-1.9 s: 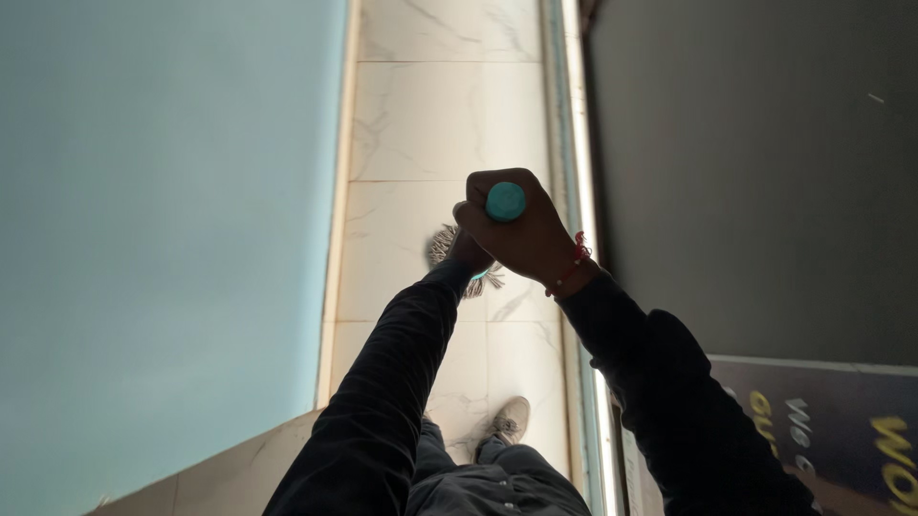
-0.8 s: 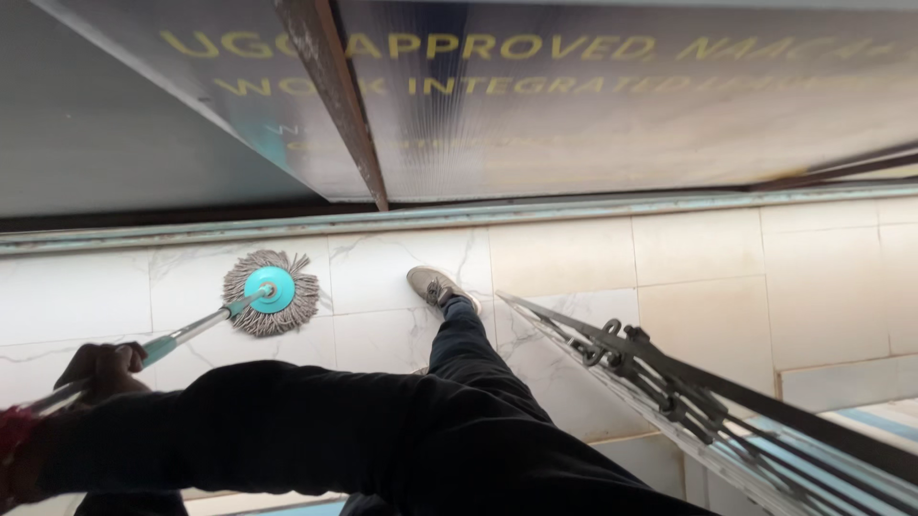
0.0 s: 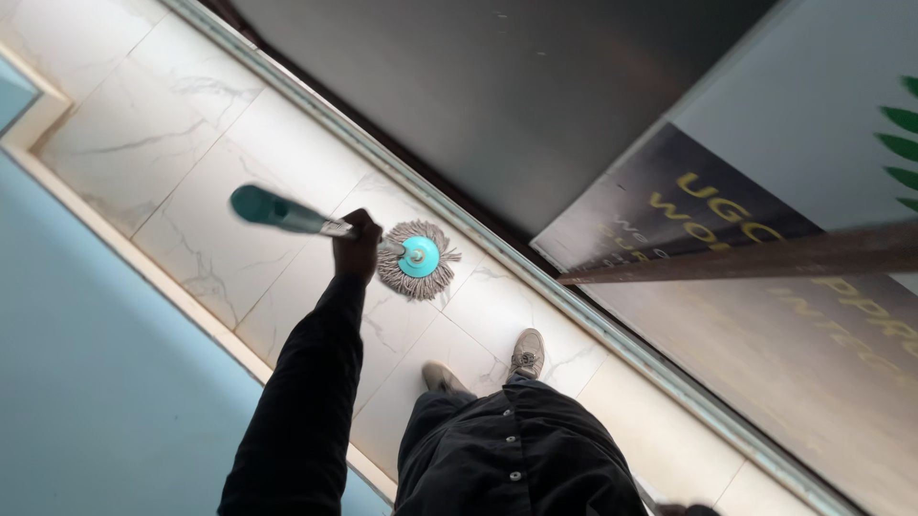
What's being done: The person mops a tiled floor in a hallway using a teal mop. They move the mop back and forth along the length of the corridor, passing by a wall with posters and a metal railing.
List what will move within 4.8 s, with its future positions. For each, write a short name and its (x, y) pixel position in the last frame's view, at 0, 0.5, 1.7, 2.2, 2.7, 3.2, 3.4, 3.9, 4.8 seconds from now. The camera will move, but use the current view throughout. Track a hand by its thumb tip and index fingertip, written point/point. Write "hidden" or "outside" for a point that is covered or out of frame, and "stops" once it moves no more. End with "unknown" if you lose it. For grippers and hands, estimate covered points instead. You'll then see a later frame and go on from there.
teal spin mop: (349, 231) (471, 207) (385, 280) (427, 233) (426, 226) (303, 315) (297, 330) (377, 241) (376, 247)
left hand: (378, 229)/(372, 241) (486, 212)/(471, 215) (410, 272)/(403, 269) (451, 232)/(446, 234) (465, 215)/(461, 213) (345, 295)/(340, 290) (339, 306)/(335, 307) (413, 228)/(412, 230) (407, 236)/(404, 234)
right hand: (680, 401)/(706, 387) (686, 345)/(709, 334) (337, 293)/(368, 295) (388, 179)/(406, 181) (380, 198)/(406, 207) (225, 294)/(269, 293) (206, 331)/(246, 327) (317, 216)/(347, 222) (309, 239)/(340, 232)

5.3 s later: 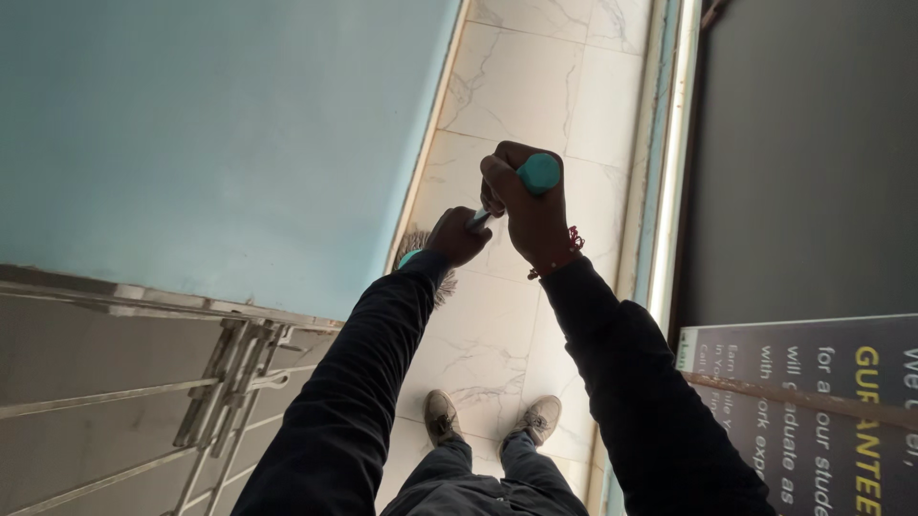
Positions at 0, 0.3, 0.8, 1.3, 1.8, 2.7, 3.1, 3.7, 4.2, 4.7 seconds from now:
teal spin mop: (479, 219) (538, 231) (660, 256) (589, 245) (464, 244) (638, 290) (671, 306) (590, 279) (555, 266) (612, 270)
left hand: (487, 234)/(475, 237) (540, 244)/(528, 244) (657, 270)/(633, 258) (594, 257)/(586, 251) (480, 246)/(467, 250) (641, 291)/(630, 287) (663, 308)/(658, 302) (601, 285)/(593, 275) (564, 273)/(552, 268) (601, 282)/(587, 280)
right hand: (488, 166)/(509, 198) (566, 181)/(580, 215) (705, 191)/(717, 228) (591, 195)/(618, 221) (460, 218)/(484, 239) (673, 263)/(689, 292) (709, 270)/(727, 300) (596, 229)/(618, 263) (558, 212)/(579, 245) (660, 229)/(674, 263)

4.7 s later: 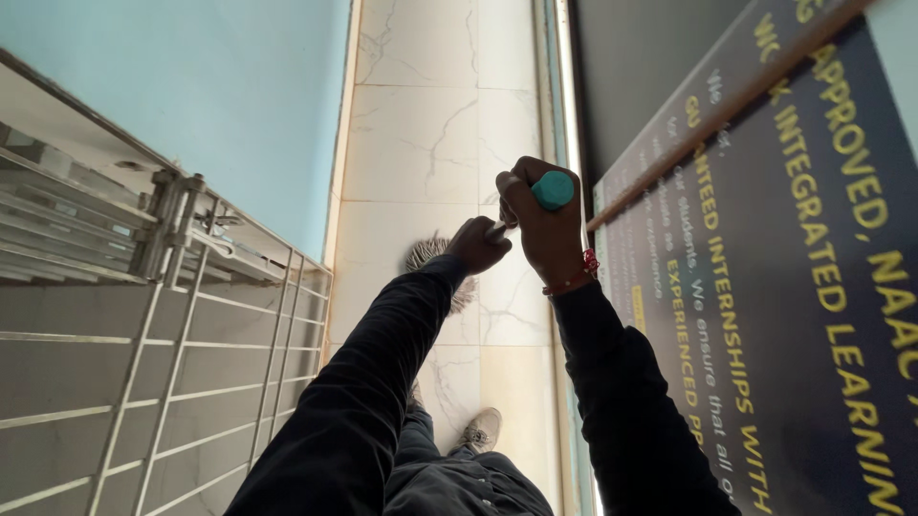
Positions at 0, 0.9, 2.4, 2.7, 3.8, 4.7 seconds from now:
teal spin mop: (496, 229) (525, 257) (575, 268) (530, 269) (489, 250) (582, 273)
left hand: (505, 244)/(493, 245) (541, 258)/(537, 253) (587, 270)/(587, 259) (542, 267)/(533, 263) (490, 258)/(487, 257) (590, 278)/(582, 280)
right hand: (503, 179)/(520, 210) (515, 223)/(541, 241) (599, 237)/(609, 247) (591, 230)/(561, 256) (525, 203)/(539, 247) (614, 253)/(625, 279)

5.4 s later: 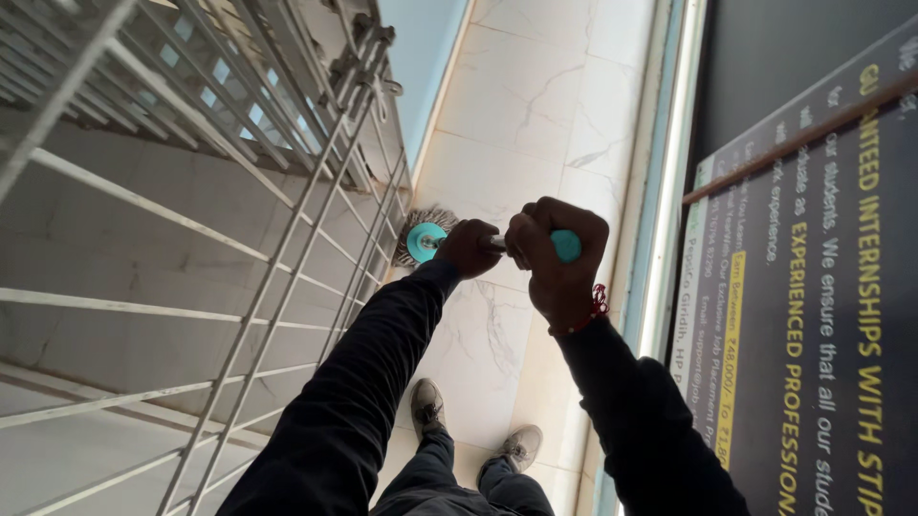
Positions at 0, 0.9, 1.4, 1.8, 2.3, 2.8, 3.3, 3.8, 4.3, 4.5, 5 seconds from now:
teal spin mop: (495, 242) (670, 289) (601, 269) (475, 255) (534, 272) (671, 312) (578, 293) (454, 255) (519, 255) (602, 265) (656, 298)
left hand: (501, 248)/(493, 248) (664, 303)/(652, 301) (597, 283)/(592, 282) (492, 257)/(486, 257) (546, 271)/(542, 275) (684, 322)/(680, 308) (578, 289)/(579, 288) (480, 257)/(475, 246) (542, 259)/(541, 248) (605, 281)/(601, 278) (649, 312)/(645, 309)
right hand: (522, 219)/(544, 257) (751, 262)/(751, 304) (660, 254)/(668, 288) (488, 248)/(499, 274) (564, 269)/(590, 302) (734, 302)/(751, 334) (539, 288)/(571, 316) (449, 241)/(475, 271) (540, 222)/(562, 259) (655, 224)/(669, 263) (722, 291)/(732, 311)

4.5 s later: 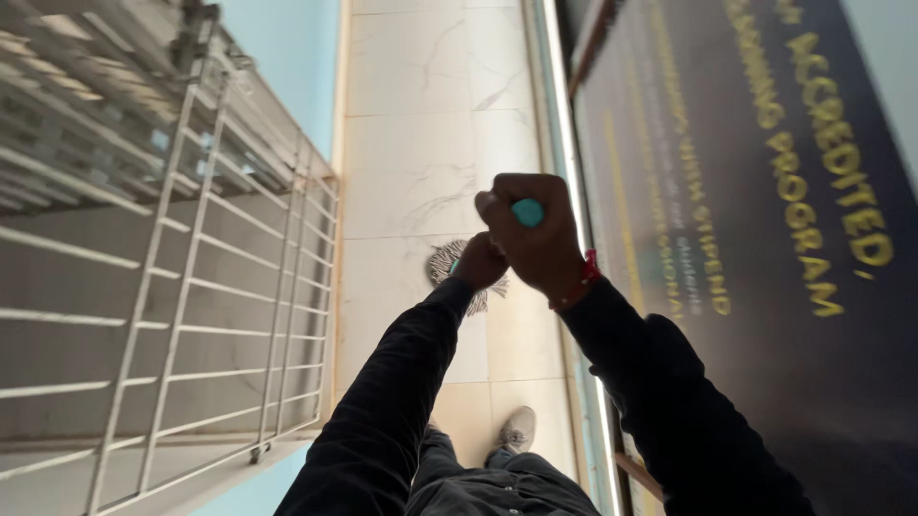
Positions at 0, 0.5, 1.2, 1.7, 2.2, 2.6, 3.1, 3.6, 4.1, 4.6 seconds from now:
teal spin mop: (491, 242) (549, 254) (399, 275) (430, 268) (535, 260) (525, 261) (409, 273) (351, 292) (407, 278) (518, 276)
left hand: (517, 250)/(514, 249) (564, 265)/(561, 264) (418, 273)/(418, 279) (452, 270)/(451, 272) (560, 269)/(557, 259) (555, 257)/(553, 247) (447, 266)/(444, 252) (393, 284)/(387, 273) (427, 273)/(426, 270) (536, 285)/(535, 277)
right hand: (484, 196)/(512, 228) (570, 235)/(589, 249) (377, 273)/(409, 279) (410, 275)/(444, 280) (536, 261)/(566, 268) (507, 269)/(531, 276) (371, 275)/(394, 277) (292, 289)/(334, 292) (372, 267)/(398, 283) (497, 274)/(509, 286)

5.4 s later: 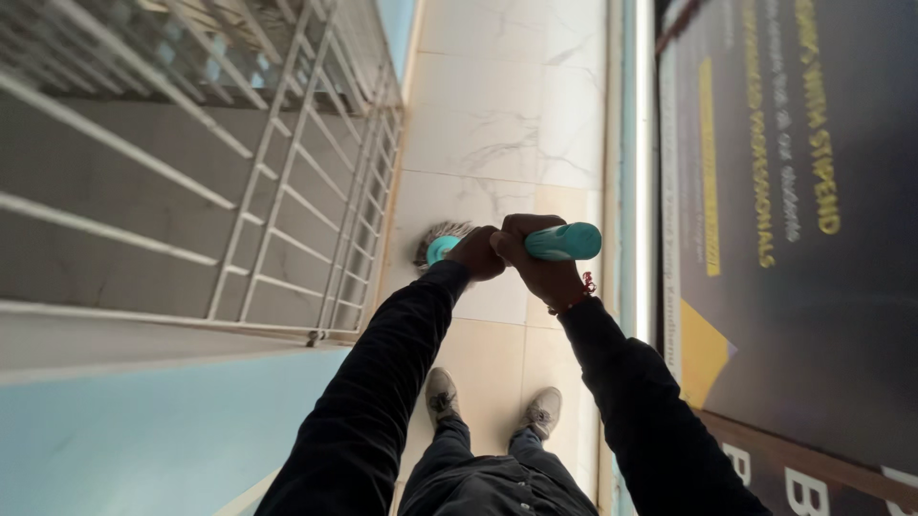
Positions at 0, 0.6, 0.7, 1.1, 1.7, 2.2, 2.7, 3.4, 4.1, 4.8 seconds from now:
teal spin mop: (502, 247) (511, 257) (528, 254) (575, 260) (474, 235) (399, 240) (528, 238) (567, 259) (453, 220) (513, 225)
left hand: (505, 256)/(507, 260) (515, 259)/(518, 257) (536, 260)/(535, 257) (585, 272)/(586, 270) (497, 245)/(499, 238) (425, 244)/(423, 240) (541, 248)/(544, 242) (567, 263)/(573, 255) (449, 241)/(461, 249) (531, 251)/(534, 246)
right hand: (495, 241)/(516, 261) (506, 252)/(523, 272) (525, 249)/(541, 269) (561, 254)/(565, 254) (451, 225)/(463, 235) (363, 224)/(389, 237) (519, 222)/(535, 243) (555, 237)/(570, 253) (437, 187)/(457, 211) (489, 204)/(500, 220)

